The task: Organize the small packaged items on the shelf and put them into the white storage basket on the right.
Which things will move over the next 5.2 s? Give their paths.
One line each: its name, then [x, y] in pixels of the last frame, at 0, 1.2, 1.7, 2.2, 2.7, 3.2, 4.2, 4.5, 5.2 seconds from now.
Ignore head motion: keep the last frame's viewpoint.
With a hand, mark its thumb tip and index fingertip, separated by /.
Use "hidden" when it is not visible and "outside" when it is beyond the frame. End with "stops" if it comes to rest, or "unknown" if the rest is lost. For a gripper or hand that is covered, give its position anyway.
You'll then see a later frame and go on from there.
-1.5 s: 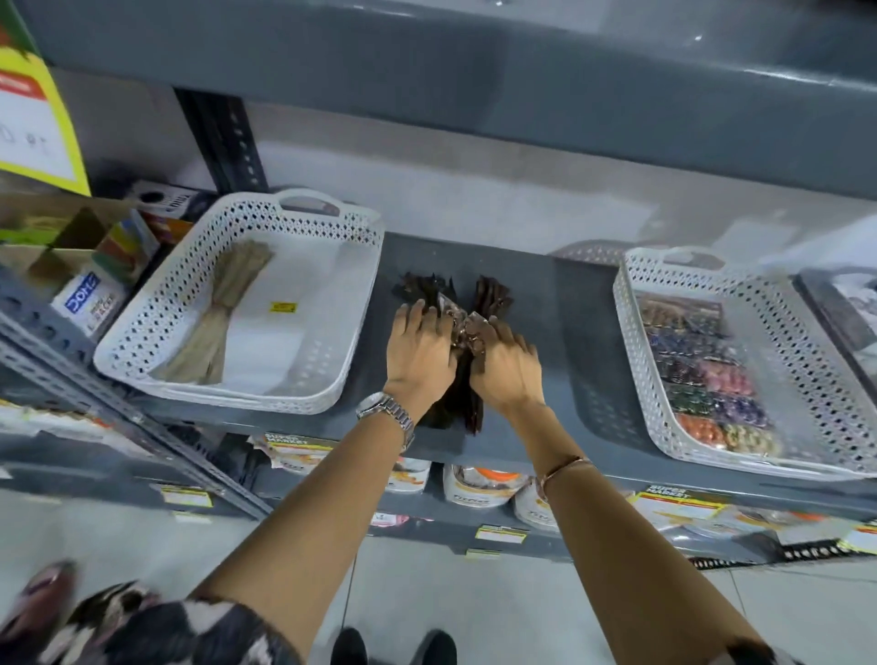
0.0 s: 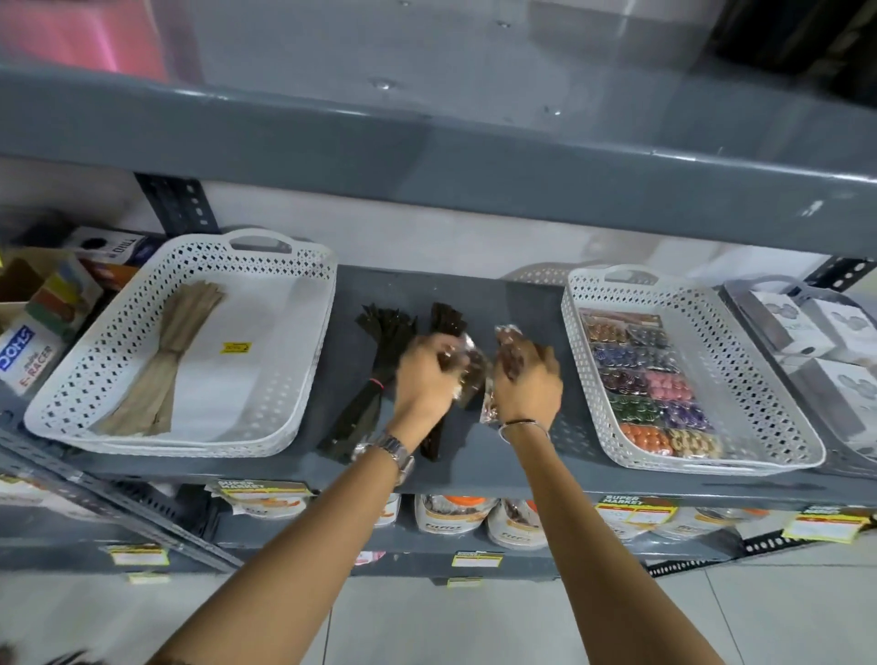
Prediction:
clear packet of pale pink trinkets: [502, 365] [529, 390] [560, 352] [663, 428] [649, 437] stops
clear packet of gold trinkets: [466, 367] [497, 442] [497, 442] [497, 442] [503, 448] [567, 388] [698, 443] stops
clear packet of silver and dark trinkets: hidden hidden hidden [502, 401] [502, 401] [506, 396] [514, 386] [479, 396] [651, 391]
left hand: [467, 362]/[465, 350] [444, 376]/[439, 352] [538, 358]/[541, 335] [615, 422]/[616, 428] [486, 411]/[465, 402] [565, 397]/[550, 379] [503, 402]/[476, 373] [471, 421]/[450, 388] [622, 397]/[622, 389]
right hand: [503, 365]/[507, 341] [530, 402]/[547, 383] [557, 360]/[576, 352] [672, 435]/[684, 433] [552, 429]/[545, 417] [610, 399]/[617, 380] [538, 387]/[528, 378] [508, 393]/[493, 384] [653, 397]/[650, 394]

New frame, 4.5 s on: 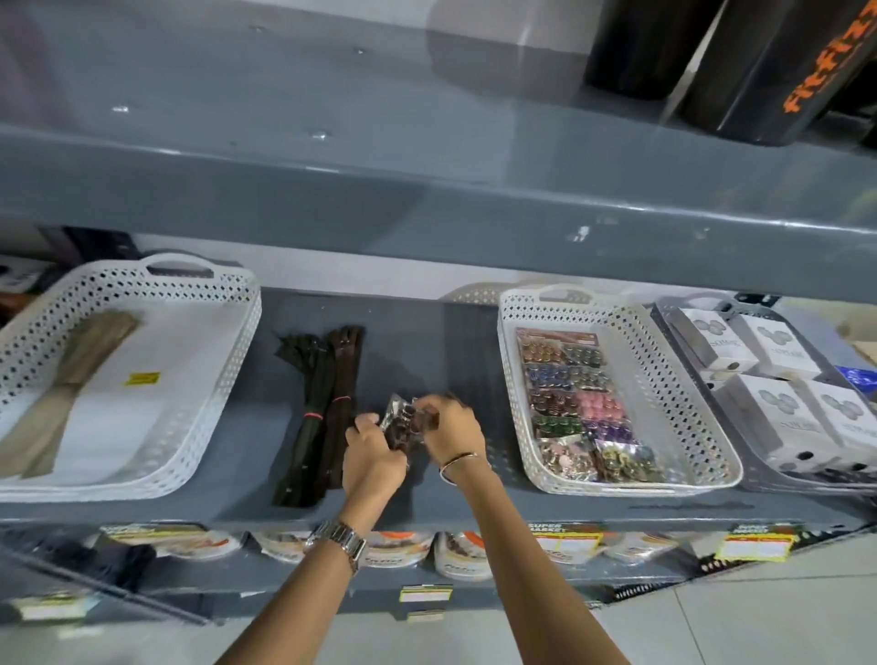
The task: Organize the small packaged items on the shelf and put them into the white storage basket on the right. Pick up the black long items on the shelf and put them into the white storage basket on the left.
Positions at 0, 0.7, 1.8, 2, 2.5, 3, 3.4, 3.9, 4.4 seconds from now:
bunch of black and dark brown zippers: [323, 411] [323, 411] [323, 411] [323, 411] [323, 411] [323, 411] [318, 405] [256, 332] [127, 398]
clear packet of silver and dark trinkets: [400, 422] [578, 412] [565, 424] stops
clear packet of blue and gold trinkets: [449, 433] [449, 433] [435, 406] [490, 361] [611, 428] [598, 427] stops
left hand: [388, 450]/[370, 415] [544, 420]/[547, 411] [423, 395]/[417, 378] [483, 355]/[475, 342] [567, 445]/[568, 409] [489, 373]/[493, 336] [307, 403]/[291, 376] [225, 291]/[234, 260] [128, 389]/[130, 357]
right hand: [428, 419]/[415, 409] [580, 417]/[579, 415] [487, 388]/[484, 369] [501, 355]/[508, 332] [633, 430]/[632, 415] [591, 404]/[605, 397] [316, 409]/[334, 386] [267, 328]/[280, 287] [133, 403]/[146, 380]

